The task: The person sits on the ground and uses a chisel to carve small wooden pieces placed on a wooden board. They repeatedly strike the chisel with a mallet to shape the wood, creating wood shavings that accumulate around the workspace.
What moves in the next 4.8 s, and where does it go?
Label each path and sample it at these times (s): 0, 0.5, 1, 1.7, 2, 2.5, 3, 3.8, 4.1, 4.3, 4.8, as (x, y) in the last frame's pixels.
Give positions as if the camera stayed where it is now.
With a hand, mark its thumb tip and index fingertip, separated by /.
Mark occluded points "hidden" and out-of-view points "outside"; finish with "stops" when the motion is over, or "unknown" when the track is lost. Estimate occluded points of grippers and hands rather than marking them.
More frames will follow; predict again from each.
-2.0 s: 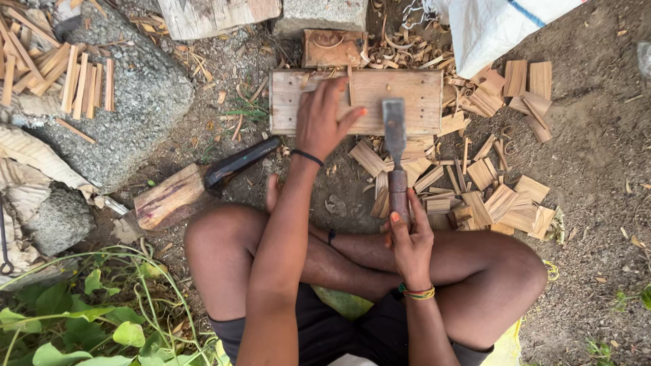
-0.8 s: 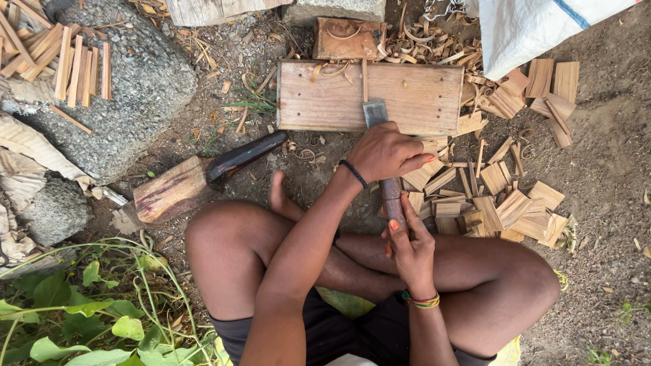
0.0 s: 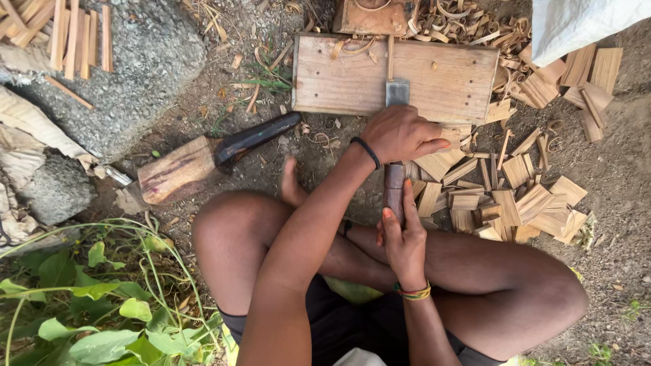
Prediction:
wide chisel with wooden handle: (396, 153) (390, 141) (385, 129) (396, 119) (391, 118) (491, 141) (424, 165) (401, 157) (399, 139) (396, 135) (393, 134)
left hand: (447, 147)/(422, 143) (440, 121)/(426, 118) (434, 122)/(414, 118) (449, 102)/(423, 100) (448, 104)/(424, 101) (436, 141)/(422, 136) (436, 150)/(431, 120) (455, 139)/(426, 141) (453, 113)/(424, 117) (451, 113)/(423, 115) (441, 116)/(421, 115)
right hand: (387, 212)/(407, 182) (377, 189)/(402, 158) (372, 186)/(397, 155) (378, 173)/(407, 139) (375, 167)/(405, 133) (471, 185)/(495, 163) (416, 214)/(436, 186) (401, 209)/(418, 180) (396, 190)/(416, 160) (394, 187)/(415, 155) (388, 188)/(406, 156)

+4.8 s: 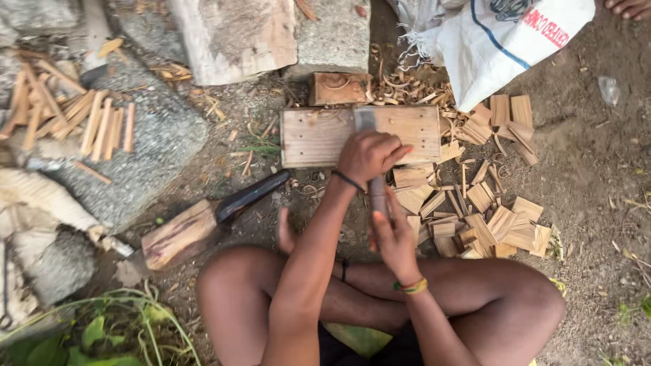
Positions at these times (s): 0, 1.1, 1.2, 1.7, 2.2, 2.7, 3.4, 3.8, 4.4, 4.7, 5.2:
wide chisel with wooden handle: (373, 168) (437, 188) (437, 189) (422, 190) (387, 195) (387, 195) (379, 177) (381, 167) (446, 190) (426, 189) (417, 188)
left hand: (409, 149)/(393, 150) (374, 144)/(369, 118) (371, 144)/(366, 115) (374, 144)/(360, 112) (430, 184)/(428, 162) (427, 175)/(411, 178) (424, 161)/(402, 165) (423, 147)/(406, 149) (376, 149)/(365, 127) (372, 147)/(365, 125) (374, 142)/(372, 125)
right hand: (376, 212)/(387, 185) (430, 232)/(447, 211) (431, 232)/(448, 211) (416, 232)/(432, 210) (394, 238)/(405, 213) (395, 237)/(405, 214) (377, 219)/(393, 194) (369, 204)/(387, 181) (436, 232)/(451, 212) (422, 231)/(435, 210) (414, 231)/(424, 210)

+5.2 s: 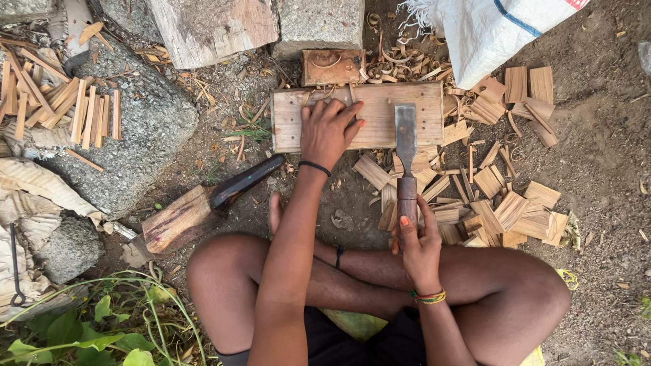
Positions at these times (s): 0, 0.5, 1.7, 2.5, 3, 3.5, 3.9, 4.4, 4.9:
wide chisel with wooden handle: (407, 173) (408, 174) (377, 179) (368, 157) (367, 145) (394, 154) (392, 177) (402, 178) (400, 178)
left hand: (362, 123)/(360, 104) (356, 131)/(341, 90) (418, 162)/(402, 163) (411, 142)/(388, 143) (412, 123)/(397, 123) (366, 137)/(358, 122) (354, 134)/(349, 104) (361, 125)/(347, 93) (403, 150)/(392, 100)
right hand: (403, 218)/(415, 196) (403, 217)/(416, 195) (389, 224)/(395, 202) (366, 201)/(381, 181) (362, 180)/(373, 161) (405, 195)/(394, 183) (397, 216)/(398, 204) (406, 225)/(421, 199) (408, 224)/(416, 200)

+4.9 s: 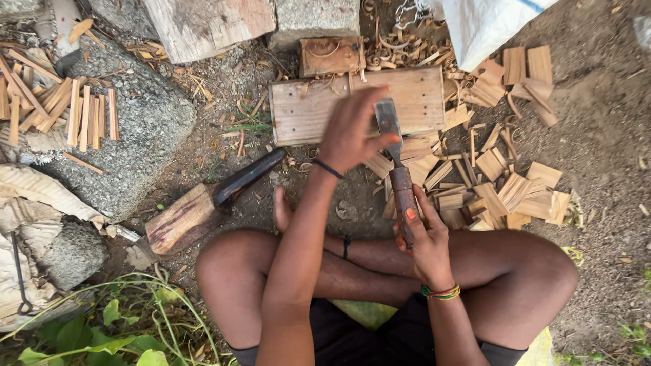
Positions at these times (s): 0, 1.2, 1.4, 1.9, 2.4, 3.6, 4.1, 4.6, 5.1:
wide chisel with wooden handle: (398, 166) (374, 154) (370, 150) (365, 133) (419, 142) (402, 171) (383, 173) (380, 170) (372, 155)
left hand: (398, 137)/(385, 86) (409, 129)/(397, 130) (408, 125)/(397, 128) (399, 109)/(387, 110) (367, 121)/(361, 113) (358, 119)/(347, 86) (431, 161)/(431, 139) (424, 153)/(408, 154) (416, 132)/(392, 139)
right hand: (408, 211)/(415, 187) (382, 201)/(392, 176) (377, 198)/(391, 172) (356, 177)/(375, 151) (414, 184)/(425, 164) (400, 218)/(414, 193) (389, 220)/(402, 193) (389, 219)/(400, 194) (377, 203)/(390, 177)

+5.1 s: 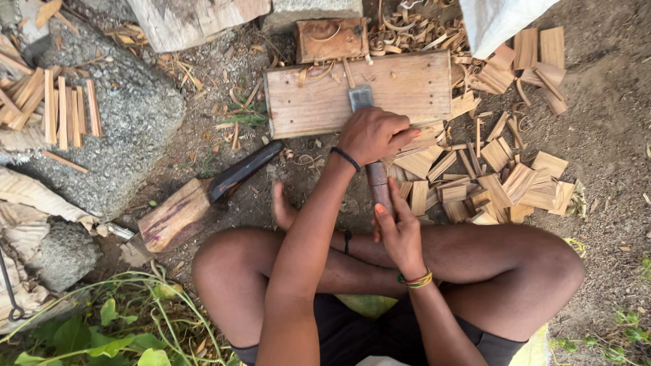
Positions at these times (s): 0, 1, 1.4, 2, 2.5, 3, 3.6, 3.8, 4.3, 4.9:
wide chisel with wooden handle: (372, 156) (399, 137) (472, 145) (402, 168) (300, 170) (462, 221) outside outside (413, 317) (499, 257)
thin wooden stick: (349, 74) (349, 74) (342, 105) (331, 148) (242, 237) (238, 308) outside outside (26, 299) hidden
left hand: (419, 131)/(394, 139) (389, 124)/(378, 121) (353, 105)/(320, 92) (323, 156)/(314, 150) (238, 251)/(228, 253) (238, 317)/(228, 319) outside outside (22, 305)/(12, 309) outside
right hand: (378, 205)/(392, 177) (395, 181)/(404, 157) (457, 197)/(471, 171) (394, 214)/(410, 190) (316, 212)/(320, 183) (453, 253)/(473, 241) outside outside (377, 350)/(387, 329) (448, 281)/(459, 276)

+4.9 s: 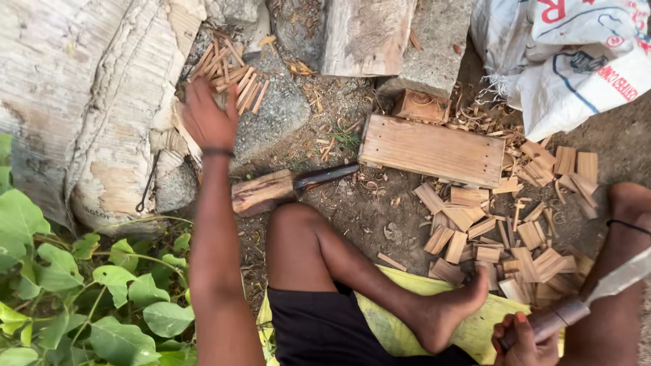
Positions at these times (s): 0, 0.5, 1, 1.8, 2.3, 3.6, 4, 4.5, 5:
wide chisel with wooden handle: (582, 305) outside outside outside outside (525, 225) (438, 184) (511, 222) (522, 239)
small wooden piece: hidden hidden hidden hidden hidden (454, 157) (437, 174) (435, 202) (468, 190)
left hand: (233, 86)/(208, 78) (412, 208)/(405, 202) (566, 274)/(571, 265) (537, 242)/(548, 226) (562, 258)/(575, 257) (450, 168)/(459, 160) (432, 179)/(437, 171) (431, 203)/(436, 196) (463, 193)/(472, 191)
right hand: (520, 315)/(531, 318) outside outside outside outside (498, 253)/(500, 258) (435, 221)/(451, 208) (496, 256)/(510, 249) (504, 270)/(509, 268)

